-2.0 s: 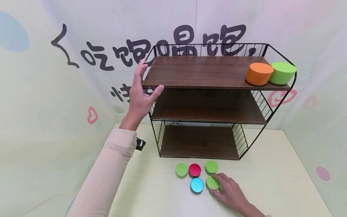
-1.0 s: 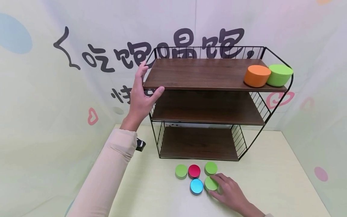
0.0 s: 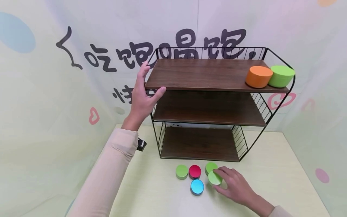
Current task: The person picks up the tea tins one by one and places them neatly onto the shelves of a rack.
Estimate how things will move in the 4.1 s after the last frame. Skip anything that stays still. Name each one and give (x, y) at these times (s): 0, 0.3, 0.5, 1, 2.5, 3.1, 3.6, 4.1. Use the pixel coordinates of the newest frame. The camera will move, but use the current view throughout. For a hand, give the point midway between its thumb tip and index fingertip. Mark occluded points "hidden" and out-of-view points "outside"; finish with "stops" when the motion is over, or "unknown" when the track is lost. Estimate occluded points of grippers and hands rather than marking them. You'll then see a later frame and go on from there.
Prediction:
green round tea tin: (215, 178) (215, 175) (216, 174) (215, 170) (224, 140) (230, 123) (235, 109) (239, 96)
right hand: (208, 178) (209, 176) (209, 175) (208, 171) (217, 141) (222, 124) (228, 110) (232, 97)

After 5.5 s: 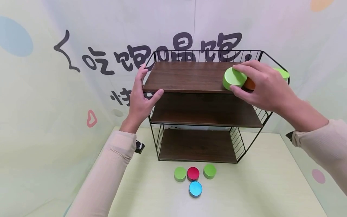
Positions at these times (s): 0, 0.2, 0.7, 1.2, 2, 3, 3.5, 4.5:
right hand: (228, 79) (228, 78) (228, 77) (227, 77) (243, 85) (218, 138) (212, 150) (209, 164)

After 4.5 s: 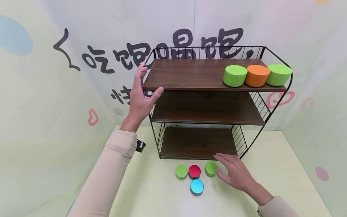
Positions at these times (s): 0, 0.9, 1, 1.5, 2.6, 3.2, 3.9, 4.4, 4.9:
green round tea tin: (211, 169) (211, 169) (211, 169) (211, 169) (211, 169) (211, 168) (211, 167) (208, 167) (207, 162)
right hand: (210, 163) (205, 168) (205, 169) (204, 169) (205, 169) (205, 168) (204, 167) (202, 167) (201, 163)

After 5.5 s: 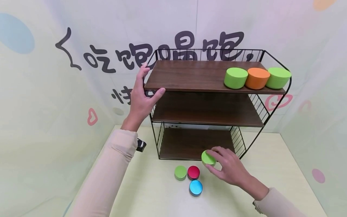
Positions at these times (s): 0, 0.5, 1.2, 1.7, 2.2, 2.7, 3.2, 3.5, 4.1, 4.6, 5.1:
green round tea tin: (209, 158) (210, 154) (210, 141) (212, 128) (212, 110) (214, 93) (215, 80) stops
right hand: (201, 159) (202, 154) (203, 143) (204, 131) (204, 113) (206, 95) (207, 80) (208, 77) (208, 76) (210, 74) (218, 81)

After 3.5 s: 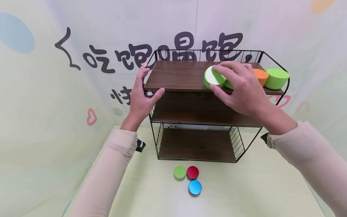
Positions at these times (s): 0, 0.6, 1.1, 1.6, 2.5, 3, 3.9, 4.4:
right hand: (207, 78) (207, 76) (209, 75) (218, 81) (213, 116) (207, 130) (197, 153) (194, 165)

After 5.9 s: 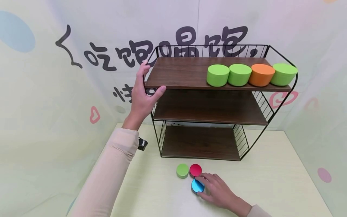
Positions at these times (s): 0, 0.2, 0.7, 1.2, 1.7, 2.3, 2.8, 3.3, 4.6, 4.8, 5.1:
blue round tea tin: (198, 186) (198, 186) (198, 186) (198, 186) (198, 186) (200, 188) (202, 185) (202, 181) (204, 164) (203, 161) (201, 156)
right hand: (192, 185) (191, 186) (191, 186) (192, 186) (192, 186) (193, 187) (196, 185) (196, 181) (197, 165) (196, 163) (193, 158)

